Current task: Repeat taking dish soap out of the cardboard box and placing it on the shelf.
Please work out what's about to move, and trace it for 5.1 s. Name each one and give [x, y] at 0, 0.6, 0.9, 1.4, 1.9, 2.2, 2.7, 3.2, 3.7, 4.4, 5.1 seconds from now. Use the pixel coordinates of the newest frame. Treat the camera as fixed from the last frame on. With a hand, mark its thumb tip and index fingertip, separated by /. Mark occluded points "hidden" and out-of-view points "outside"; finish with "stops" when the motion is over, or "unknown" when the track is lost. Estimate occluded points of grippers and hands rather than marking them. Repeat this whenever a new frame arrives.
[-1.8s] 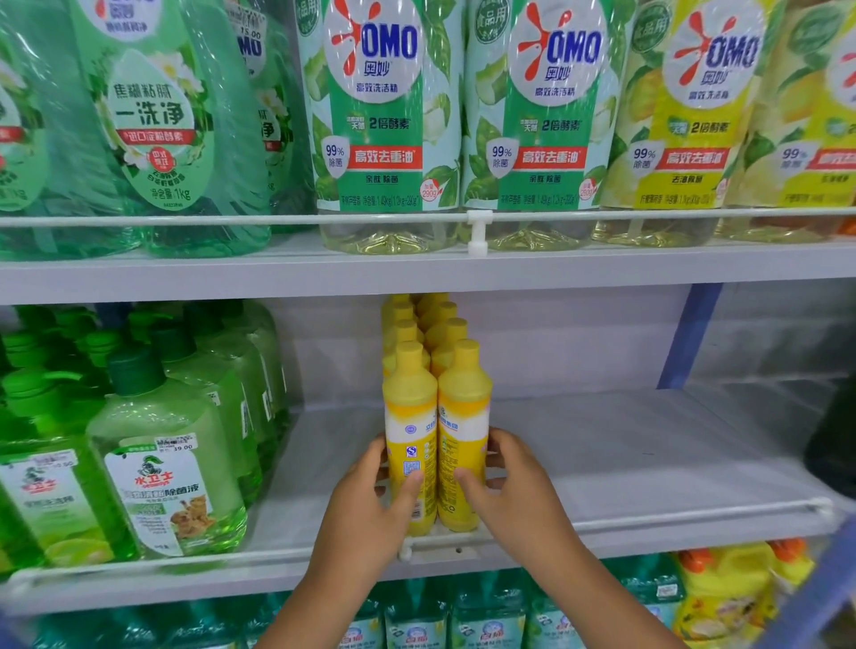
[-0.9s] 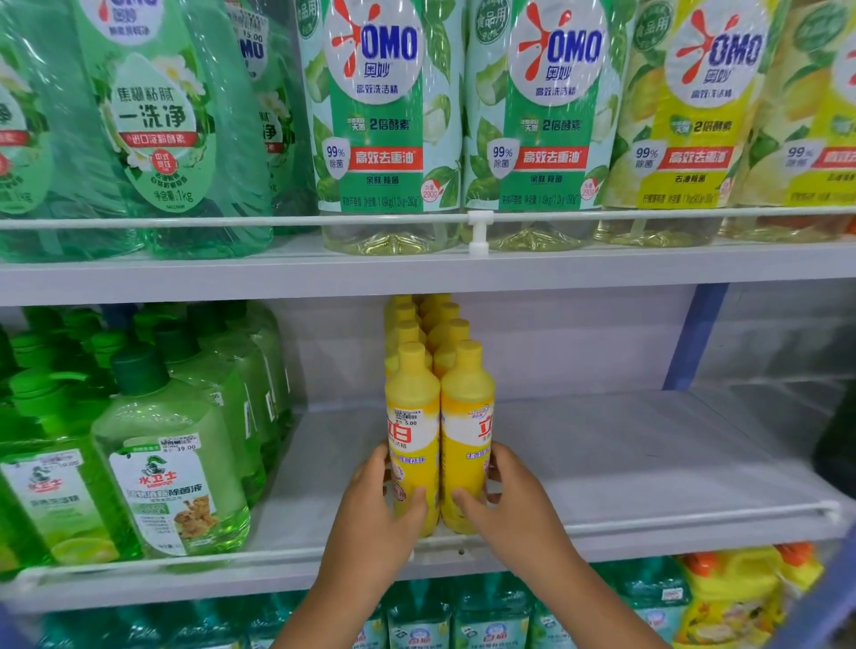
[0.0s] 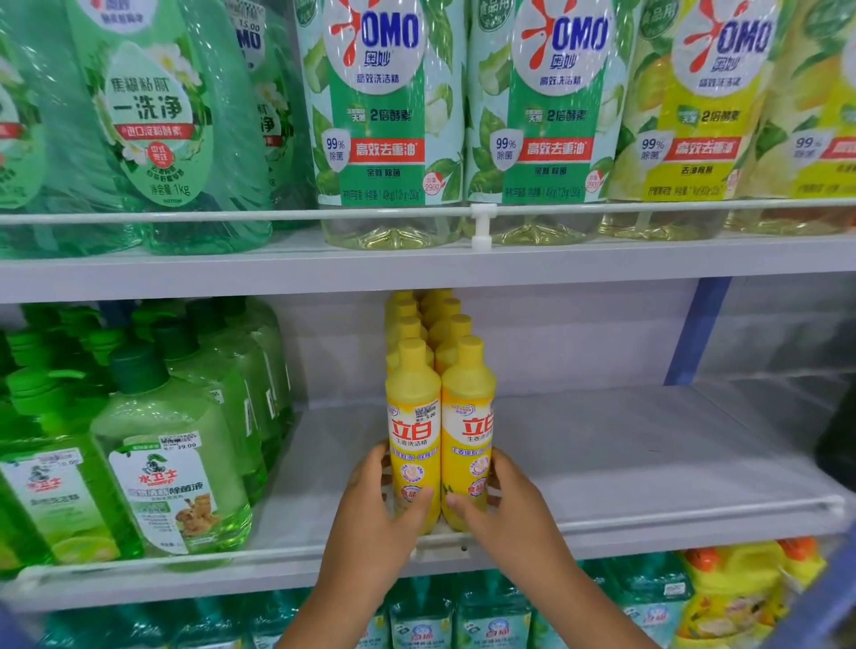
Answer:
left hand: [435, 484]/[404, 443] [440, 483]/[408, 443] [433, 462]/[407, 412] [437, 460]/[417, 412] [449, 526]/[407, 447] outside/[468, 575] outside outside outside outside outside
right hand: [441, 493]/[462, 450] [443, 488]/[470, 447] [452, 459]/[459, 414] [464, 462]/[463, 413] [507, 534]/[514, 465] outside/[594, 600] outside outside outside outside outside

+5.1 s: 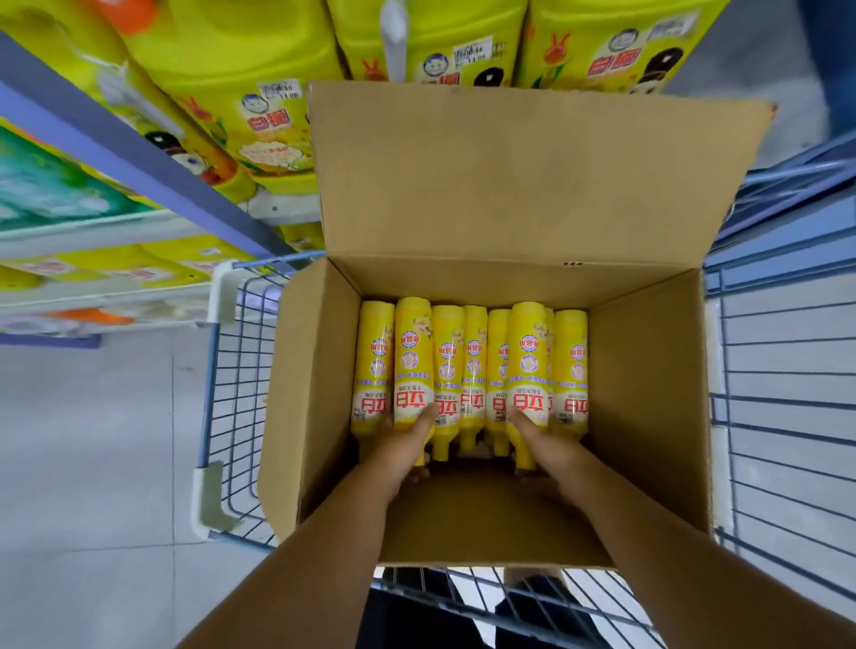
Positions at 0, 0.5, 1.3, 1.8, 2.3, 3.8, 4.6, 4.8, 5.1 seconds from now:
yellow dish soap bottle: [413, 375] [409, 405] outside hidden hidden hidden hidden hidden hidden
yellow dish soap bottle: [528, 380] [513, 413] outside hidden hidden hidden hidden hidden hidden
left hand: [434, 398]/[415, 420] [420, 406]/[419, 442] unknown
right hand: [506, 400]/[527, 417] [512, 427]/[502, 462] unknown

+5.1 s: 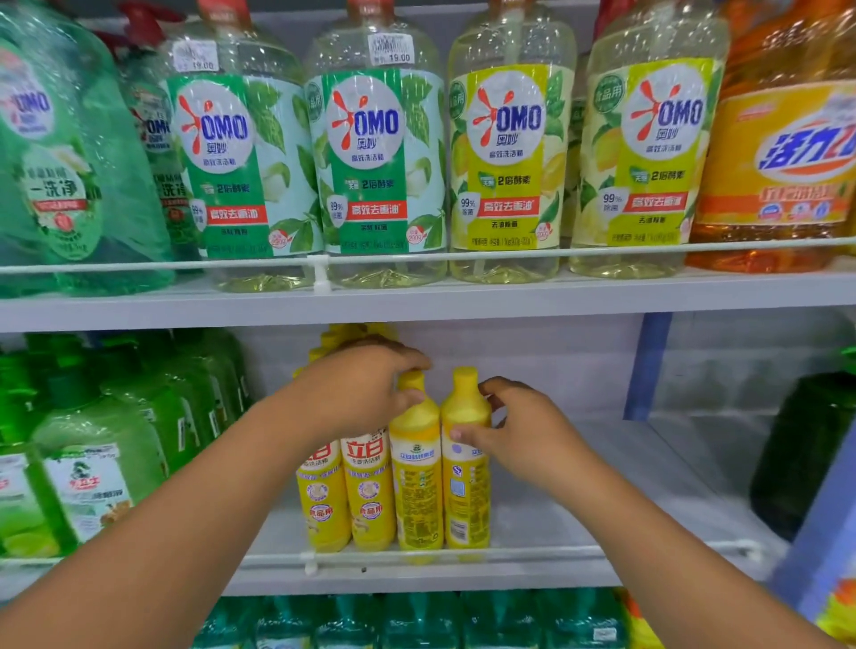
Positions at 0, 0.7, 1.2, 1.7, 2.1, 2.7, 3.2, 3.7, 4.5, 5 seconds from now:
left hand: [424, 387]/[432, 351] [415, 380]/[422, 358] [424, 382]/[421, 363] [422, 381]/[423, 359] [423, 382]/[422, 363] [430, 386]/[416, 366] [433, 385]/[413, 366] [434, 380]/[421, 351] [454, 524]/[430, 453] outside
right hand: [450, 427]/[466, 399] [451, 391]/[462, 386] [453, 380]/[460, 384] [444, 386]/[458, 383] [447, 381]/[460, 381] [447, 383]/[454, 384] [446, 381]/[453, 382] [450, 383]/[456, 392] [488, 535]/[498, 461] outside

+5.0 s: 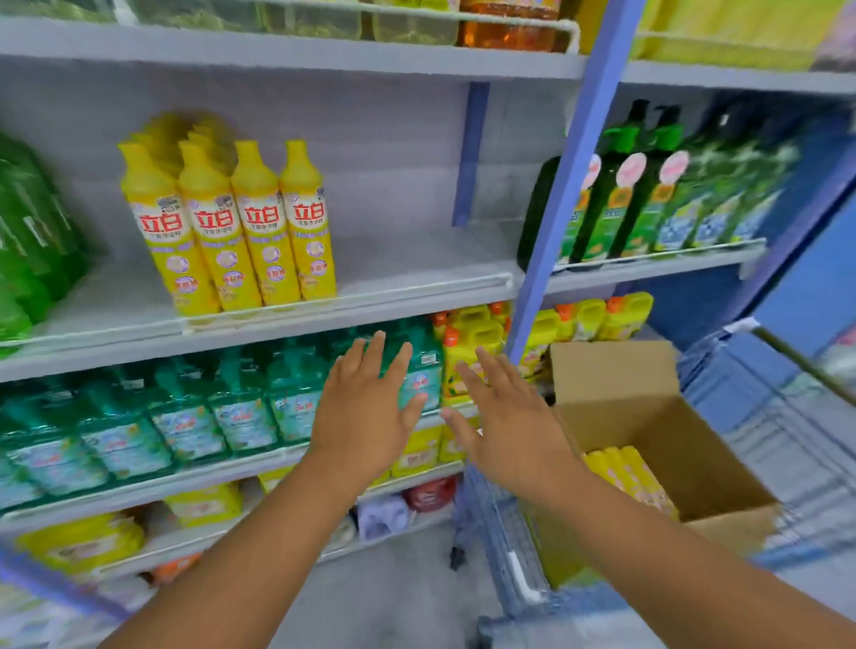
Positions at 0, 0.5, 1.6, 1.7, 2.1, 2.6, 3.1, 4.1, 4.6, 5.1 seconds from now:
yellow dish soap bottle: hidden hidden [605, 431] [605, 431] [576, 477] [574, 483] [614, 475] [703, 437] [522, 424] [352, 376]
yellow dish soap bottle: hidden hidden [599, 483] [599, 483] [599, 483] [599, 482] [635, 469] [713, 422] [551, 398] [408, 357]
left hand: [422, 392]/[405, 342] [626, 444]/[588, 395] [645, 441]/[613, 424] [638, 451]/[606, 437] [594, 488]/[574, 503] [594, 499]/[571, 516] [613, 482]/[622, 494] [726, 428]/[701, 457] [527, 422]/[539, 453] [355, 364]/[376, 402]
right hand: [446, 410]/[463, 368] [666, 475]/[654, 433] [665, 437]/[662, 421] [648, 445]/[644, 431] [622, 496]/[631, 514] [605, 498]/[605, 514] [634, 471]/[638, 496] [738, 425]/[707, 461] [571, 403]/[548, 447] [416, 357]/[407, 406]

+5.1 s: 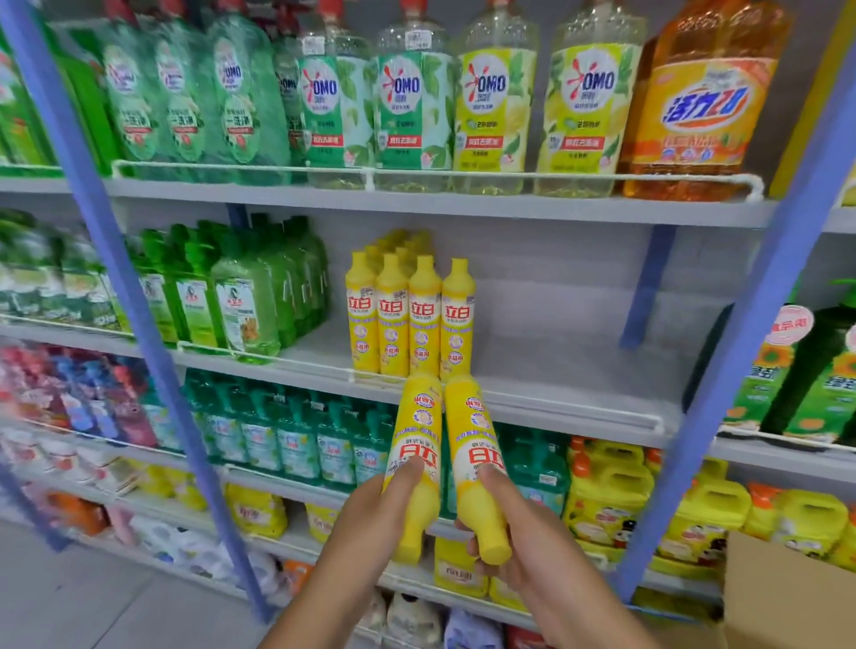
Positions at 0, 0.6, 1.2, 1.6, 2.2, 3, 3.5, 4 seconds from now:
yellow dish soap bottle: [424, 318] [424, 318] [417, 303] [411, 295] [415, 274] stops
yellow dish soap bottle: [457, 321] [457, 321] [456, 309] [457, 306] [459, 295] stops
yellow dish soap bottle: [416, 459] [412, 405] [405, 392] [403, 381] [407, 371] [418, 324] stops
yellow dish soap bottle: [476, 463] [456, 411] [446, 399] [443, 388] [452, 371] [454, 323] [464, 327] [467, 326]
left hand: [417, 450]/[430, 492] [412, 389]/[422, 429] [402, 374]/[408, 408] [397, 352]/[409, 395] [407, 340]/[409, 356] [431, 280]/[412, 303] [443, 264]/[427, 259] [444, 231]/[443, 234]
right hand: [477, 465]/[458, 509] [454, 403]/[439, 435] [439, 385]/[425, 414] [432, 368]/[423, 400] [415, 385]/[450, 364] [445, 283]/[450, 294] [457, 271]/[466, 286] [465, 231]/[476, 238]

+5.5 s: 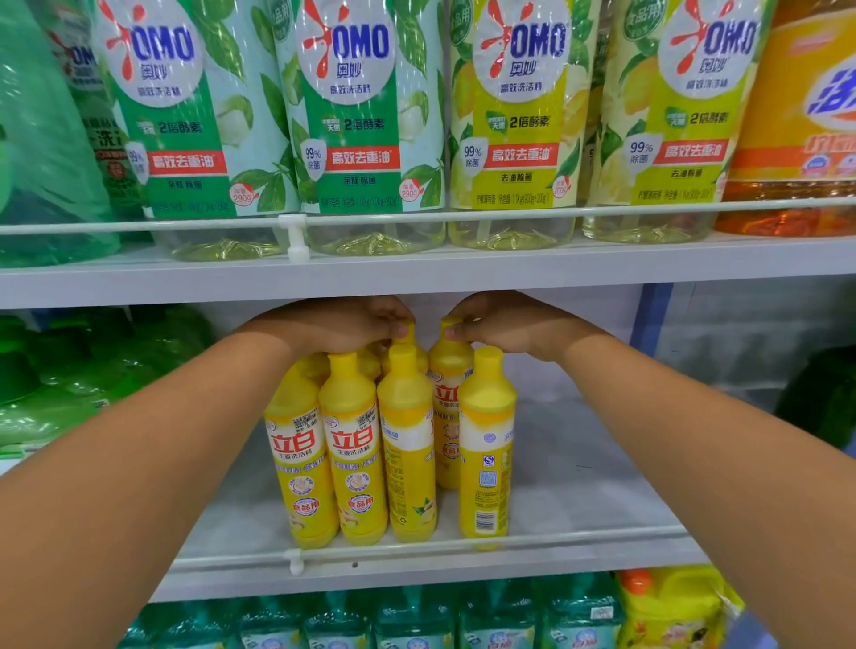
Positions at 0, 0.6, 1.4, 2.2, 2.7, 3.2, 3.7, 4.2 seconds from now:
yellow dish soap bottle: [449, 396] [444, 343] stops
yellow dish soap bottle: [487, 447] [487, 447] [458, 439] stops
left hand: [407, 324]/[412, 317] [418, 338]/[404, 335] [424, 365]/[403, 349] [426, 369]/[407, 356] [419, 365]/[409, 359] [417, 358]/[414, 344] [415, 361]/[412, 344] [413, 370]/[406, 346]
right hand: [444, 326]/[444, 319] [475, 324]/[485, 341] [435, 366]/[458, 359] [438, 363]/[460, 359] [441, 360]/[457, 363] [445, 358]/[454, 363] [446, 361]/[449, 364] [439, 376]/[444, 368]

